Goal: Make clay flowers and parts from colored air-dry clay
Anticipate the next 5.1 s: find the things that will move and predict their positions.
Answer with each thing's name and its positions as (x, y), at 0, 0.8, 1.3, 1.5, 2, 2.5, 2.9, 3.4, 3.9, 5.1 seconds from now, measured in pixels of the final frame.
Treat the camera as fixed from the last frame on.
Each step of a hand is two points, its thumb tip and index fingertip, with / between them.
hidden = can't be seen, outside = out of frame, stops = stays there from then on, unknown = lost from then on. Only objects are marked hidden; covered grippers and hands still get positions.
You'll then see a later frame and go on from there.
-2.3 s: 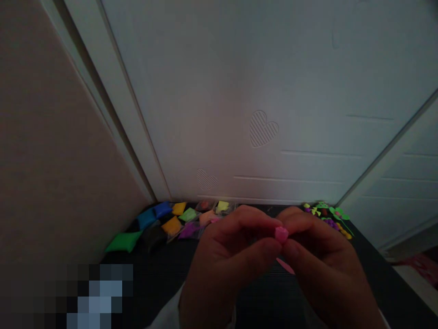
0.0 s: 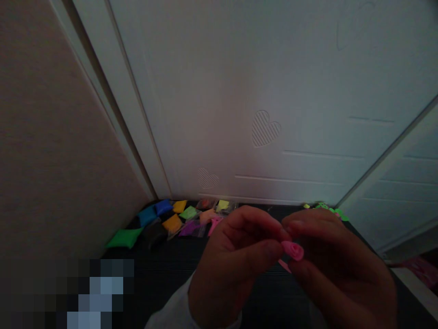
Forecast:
small pink clay rose: (294, 250) (295, 243) (291, 237) (290, 235) (288, 231) (288, 231) (287, 232) (289, 235) (292, 238) (258, 255)
left hand: (282, 250)/(277, 233) (278, 240)/(278, 230) (282, 233)/(277, 227) (280, 229)/(276, 225) (280, 228)/(276, 220) (280, 230)/(275, 222) (280, 227)/(274, 220) (285, 235)/(276, 223) (285, 239)/(278, 224) (122, 189)/(129, 180)
right hand: (289, 264)/(293, 234) (291, 250)/(294, 240) (288, 245)/(289, 237) (288, 242)/(289, 234) (286, 238)/(289, 230) (284, 239)/(286, 229) (284, 239)/(283, 227) (297, 242)/(293, 231) (302, 247)/(295, 231) (259, 259)/(258, 253)

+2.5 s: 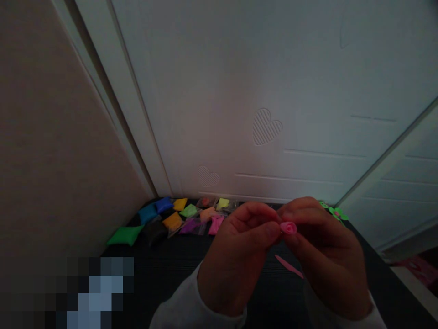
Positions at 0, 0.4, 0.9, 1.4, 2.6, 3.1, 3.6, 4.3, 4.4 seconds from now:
small pink clay rose: (288, 228) (287, 228) (289, 231) (291, 234) (257, 252) (258, 256) (252, 257) stops
left hand: (280, 226)/(275, 218) (280, 224)/(274, 217) (284, 231)/(276, 219) (285, 235)/(278, 221) (124, 186)/(130, 177) unknown
right hand: (283, 235)/(286, 225) (284, 236)/(283, 223) (296, 238)/(293, 227) (302, 243)/(295, 227) (258, 256)/(257, 251) (259, 260)/(258, 254) (259, 263)/(258, 253) (266, 251)/(263, 241) (265, 252)/(263, 242)

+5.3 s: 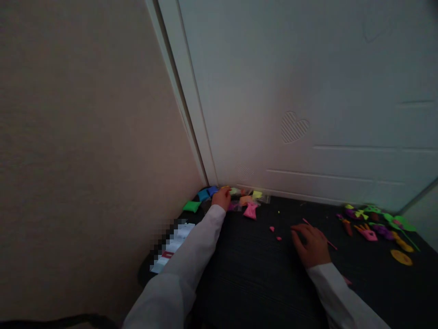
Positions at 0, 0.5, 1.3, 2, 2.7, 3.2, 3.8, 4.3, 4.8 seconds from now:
clear bag of light green clay: (233, 191) (280, 225) (280, 234) (289, 232) (273, 222) (275, 222) stops
left hand: (231, 195)/(233, 192) (269, 224)/(273, 216) (275, 232)/(273, 231) (274, 232)/(275, 236) (278, 238)/(279, 238) (276, 238)/(280, 240) (275, 238)/(279, 242) (276, 240)/(278, 244) (276, 241)/(279, 246)
right hand: (294, 235)/(293, 229) (286, 238)/(287, 224) (284, 238)/(282, 234) (296, 231)/(294, 222) (281, 246)/(276, 232) (282, 243)/(278, 234) (281, 244)/(279, 236) (285, 242)/(278, 236) (285, 243)/(278, 237)

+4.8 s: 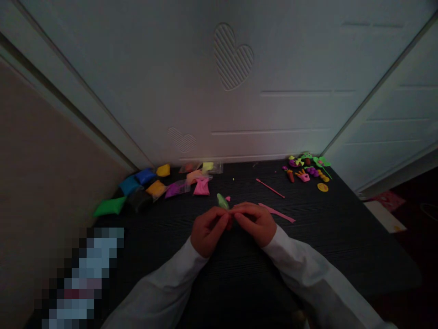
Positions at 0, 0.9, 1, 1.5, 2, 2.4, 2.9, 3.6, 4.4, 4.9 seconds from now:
left hand: (227, 219)/(231, 223) (234, 223)/(234, 231) (234, 223)/(233, 232) (218, 206)/(213, 194) (228, 209)/(228, 206) (231, 210)/(231, 207) (232, 211)/(234, 211) (231, 210)/(232, 209) (230, 210)/(232, 209) (232, 213)/(233, 210)
right hand: (237, 217)/(228, 214) (240, 211)/(237, 210) (240, 210)/(238, 209) (245, 206)/(237, 204) (239, 210)/(234, 206) (236, 214)/(234, 210) (238, 214)/(234, 209) (237, 214)/(233, 208) (237, 215)/(233, 212) (236, 216)/(231, 211)

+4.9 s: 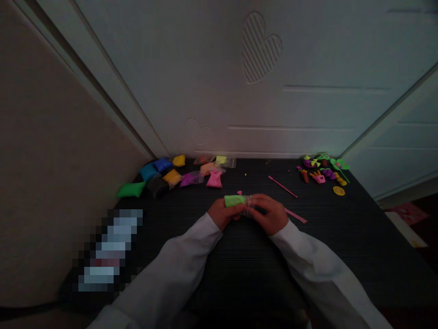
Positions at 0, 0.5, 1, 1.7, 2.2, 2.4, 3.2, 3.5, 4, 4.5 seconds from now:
clear bag of light green clay: (238, 203) (234, 196) (228, 191) (215, 179) (213, 179) (214, 180) (217, 187) stops
left hand: (245, 206)/(246, 203) (239, 198)/(239, 196) (233, 192)/(231, 191) (218, 184)/(214, 176) (217, 185)/(205, 171) (216, 184)/(211, 175) (215, 186)/(211, 176) (215, 186)/(212, 177) (216, 187)/(213, 178) (216, 187)/(211, 174)
right hand: (249, 209)/(244, 204) (259, 198)/(258, 198) (265, 194)/(264, 192) (263, 194)/(262, 188) (270, 186)/(267, 190) (271, 188)/(271, 192) (281, 181)/(276, 193) (276, 187)/(273, 190) stops

